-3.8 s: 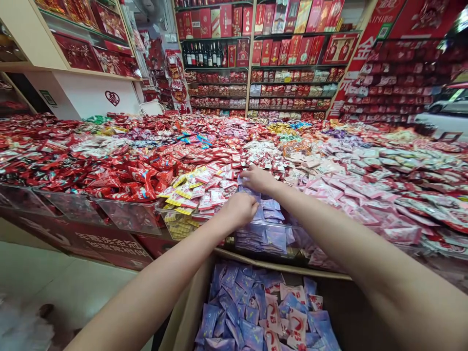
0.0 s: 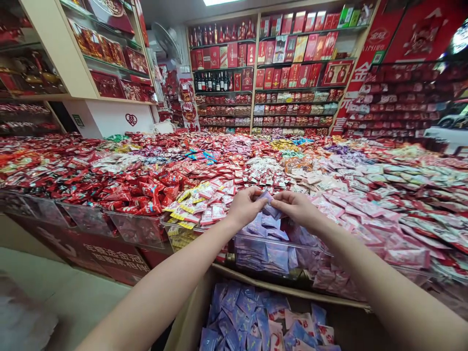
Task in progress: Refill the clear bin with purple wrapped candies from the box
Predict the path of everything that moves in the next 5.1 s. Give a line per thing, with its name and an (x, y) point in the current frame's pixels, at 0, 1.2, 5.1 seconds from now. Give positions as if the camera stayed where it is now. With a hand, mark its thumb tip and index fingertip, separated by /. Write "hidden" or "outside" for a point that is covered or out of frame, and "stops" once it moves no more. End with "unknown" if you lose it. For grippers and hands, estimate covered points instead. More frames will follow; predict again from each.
purple wrapped candy: (266, 198) (264, 210) hidden
left hand: (264, 200)/(265, 197) (247, 231)/(248, 233) (257, 220)/(256, 223)
right hand: (270, 204)/(272, 208) (260, 205)/(262, 206) unknown

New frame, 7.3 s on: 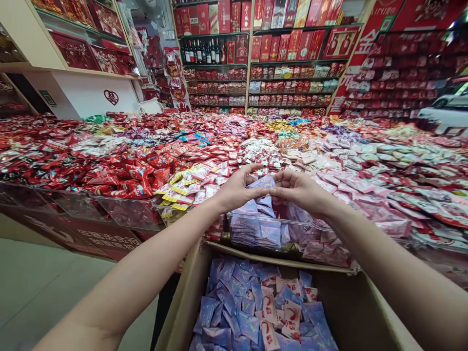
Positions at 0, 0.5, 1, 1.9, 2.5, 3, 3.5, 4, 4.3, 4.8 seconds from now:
purple wrapped candy: (263, 183) (270, 179) (278, 184) hidden hidden hidden hidden hidden hidden hidden
left hand: (272, 192)/(265, 167) (274, 189)/(269, 165) (252, 192)/(259, 186) (253, 204)/(262, 202) (254, 204)/(263, 203) (254, 204)/(263, 203) (253, 204)/(261, 204) (251, 185)/(246, 165) (268, 191)/(259, 174) (275, 185)/(273, 174)
right hand: (266, 191)/(272, 186) (273, 184)/(275, 184) (278, 188)/(279, 187) (271, 216)/(264, 214) unknown

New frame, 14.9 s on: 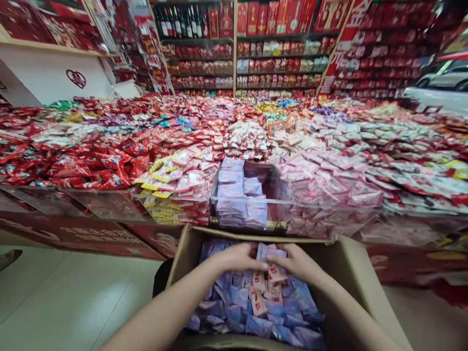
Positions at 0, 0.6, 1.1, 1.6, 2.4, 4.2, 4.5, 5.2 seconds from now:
pink and red wrapped candy: (262, 253) (250, 256) (259, 250) (262, 249) (255, 233) hidden hidden hidden
purple wrapped candy: (276, 254) (282, 271) hidden hidden hidden hidden hidden hidden
left hand: (267, 274)/(271, 259) (258, 249)/(258, 241) (251, 241)/(259, 239) (269, 258)/(264, 242) (253, 228)/(256, 228) (258, 269)/(266, 271) (245, 303)/(247, 292) (248, 302)/(248, 284)
right hand: (270, 261)/(267, 260) (278, 274)/(279, 269) (268, 260)/(263, 252) (278, 250)/(278, 234) (256, 247)/(254, 244) unknown

